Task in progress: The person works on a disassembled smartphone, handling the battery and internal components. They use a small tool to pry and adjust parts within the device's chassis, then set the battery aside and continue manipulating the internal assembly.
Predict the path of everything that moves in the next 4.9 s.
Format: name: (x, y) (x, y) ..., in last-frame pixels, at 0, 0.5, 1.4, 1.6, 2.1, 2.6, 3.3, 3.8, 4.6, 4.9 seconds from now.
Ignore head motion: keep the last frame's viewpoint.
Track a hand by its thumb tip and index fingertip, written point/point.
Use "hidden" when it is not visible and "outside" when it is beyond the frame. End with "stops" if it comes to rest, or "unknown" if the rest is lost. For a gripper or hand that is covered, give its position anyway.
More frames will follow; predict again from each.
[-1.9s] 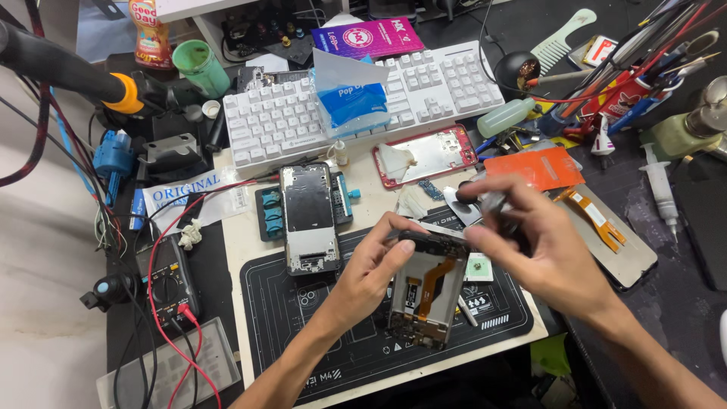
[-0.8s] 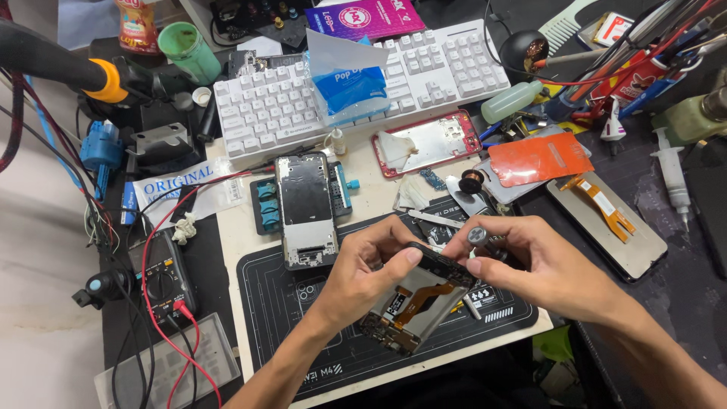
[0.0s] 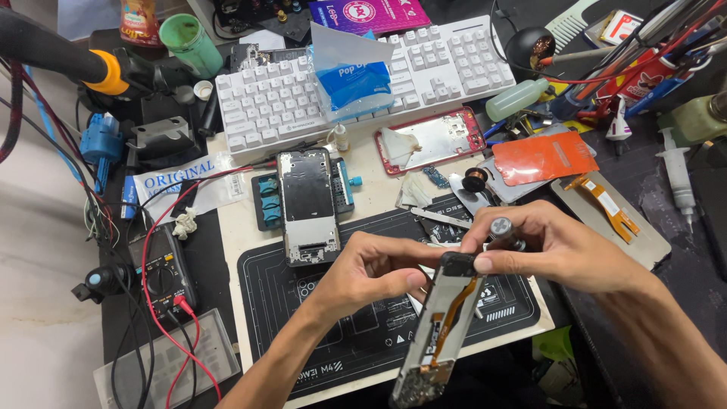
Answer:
open phone chassis with orange flex cable: (437, 327) (441, 333) (437, 313) (436, 307) (439, 300) (438, 295) (442, 301) stops
black precision screwdriver with silver cap: (505, 234) (502, 235) (488, 230) (491, 226) (491, 209) (470, 225) (466, 233) (470, 227) (459, 228) (462, 226)
left hand: (418, 277)/(443, 256) (417, 276)/(440, 262) (427, 253)/(427, 263) (420, 240)/(427, 249) (419, 233)/(427, 249) (408, 226)/(413, 244) (415, 233)/(420, 247) stops
right hand: (479, 267)/(466, 261) (479, 271)/(467, 265) (461, 258)/(455, 254) (460, 252)/(454, 247) (475, 220)/(467, 194) (466, 243)/(496, 217) (442, 250)/(485, 223) (457, 238)/(478, 216) (447, 247)/(468, 223) (452, 240)/(473, 217)

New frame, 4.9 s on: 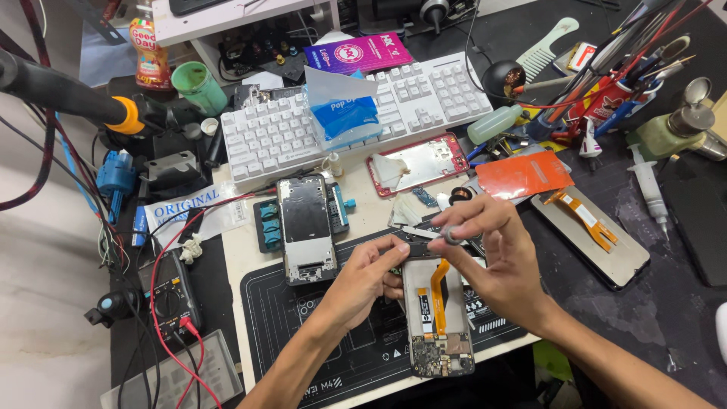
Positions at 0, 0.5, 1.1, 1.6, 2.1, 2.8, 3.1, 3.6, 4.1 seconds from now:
open phone chassis with orange flex cable: (437, 309) (437, 307) (436, 305) (434, 305) (432, 303) (439, 293) stops
black precision screwdriver with silver cap: (446, 237) (440, 238) (437, 236) (446, 229) (462, 232) (455, 234) (461, 233) (463, 229) (466, 229)
right hand: (438, 251)/(455, 228) (439, 258)/(454, 234) (437, 256)/(449, 235) (451, 243)/(463, 221) (442, 253)/(444, 224) (433, 249)/(439, 229) (433, 243)/(440, 235) stops

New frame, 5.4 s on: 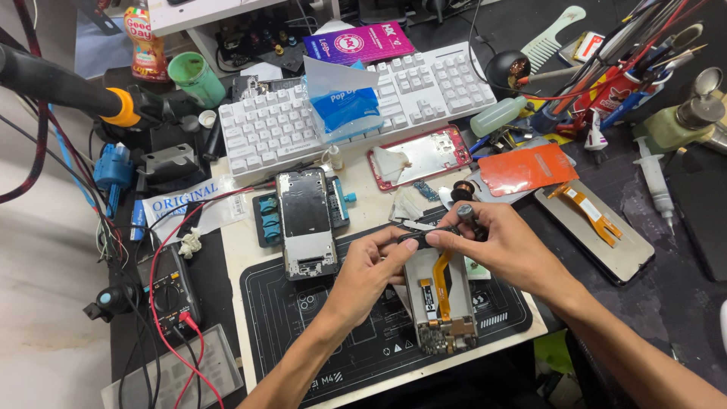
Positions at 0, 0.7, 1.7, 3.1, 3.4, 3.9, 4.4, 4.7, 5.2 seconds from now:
open phone chassis with orange flex cable: (440, 293) (435, 311) (426, 317) (427, 316) (428, 316) (427, 316) (433, 313) (452, 297) (451, 236)
black precision screwdriver with silver cap: (470, 219) (468, 230) (427, 236) (427, 240) (431, 240) (439, 245) (579, 183) (588, 240) (574, 262)
left hand: (413, 242)/(422, 245) (414, 248)/(424, 255) (408, 248)/(417, 257) (409, 249)/(418, 259) (409, 248)/(417, 257) (410, 248)/(419, 257) (411, 248)/(418, 256) (408, 246)/(416, 249) (392, 254)/(411, 225)
right hand: (432, 241)/(443, 243) (429, 248)/(437, 242) (444, 248)/(456, 226) (433, 259)/(441, 236) (433, 259)/(440, 241) (427, 259)/(438, 242) (526, 193)/(540, 173) (534, 223)/(547, 202) (534, 229)/(539, 210)

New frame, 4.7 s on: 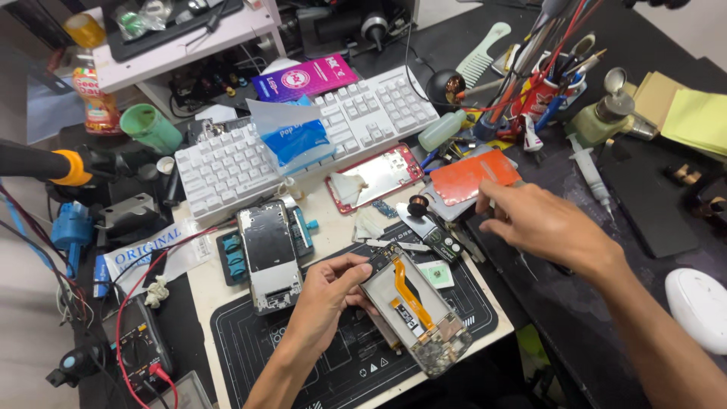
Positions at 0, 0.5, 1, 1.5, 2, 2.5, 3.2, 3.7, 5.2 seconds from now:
open phone chassis with orange flex cable: (413, 309) (405, 250) (392, 235) (352, 229) (331, 218) (317, 212) stops
black precision screwdriver with silver cap: (511, 241) (495, 263) stops
pale green card holding screws: (433, 275) (433, 275) (433, 275) (433, 275) (433, 275) (370, 293) (373, 273) (359, 277) (359, 277)
left hand: (366, 265)/(376, 267) (350, 275)/(368, 244) (343, 263)/(356, 236) (354, 288)/(353, 215) (349, 274)/(328, 205) (341, 266)/(307, 199) (341, 269)/(314, 202) stops
right hand: (480, 228)/(489, 207) (483, 233)/(485, 216) (471, 227)/(483, 210) (443, 246)/(451, 227) (428, 266)/(425, 256) (420, 309)/(414, 299) (399, 345)/(369, 279) (392, 338)/(380, 303) (407, 314)/(387, 287)

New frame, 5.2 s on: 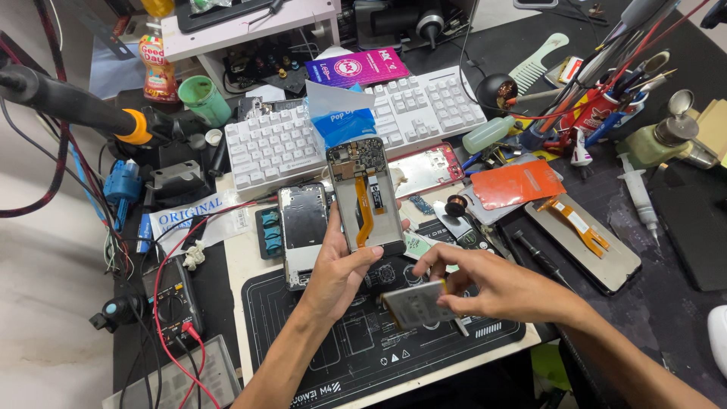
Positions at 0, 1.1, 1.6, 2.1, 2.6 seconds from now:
open phone chassis with orange flex cable: (366, 198) (370, 198) (385, 225) (415, 248) (411, 246)
white phone battery with yellow edges: (418, 304) (438, 292) (440, 255) (416, 258) (411, 259)
left hand: (383, 253)/(360, 187) (385, 254)/(365, 188) (386, 258)/(356, 215) (406, 275)/(384, 225) (408, 263)/(396, 221)
right hand: (441, 306)/(423, 277) (434, 282)/(426, 283) (459, 249)/(444, 234) (437, 252)/(438, 242) (447, 232)/(441, 233)

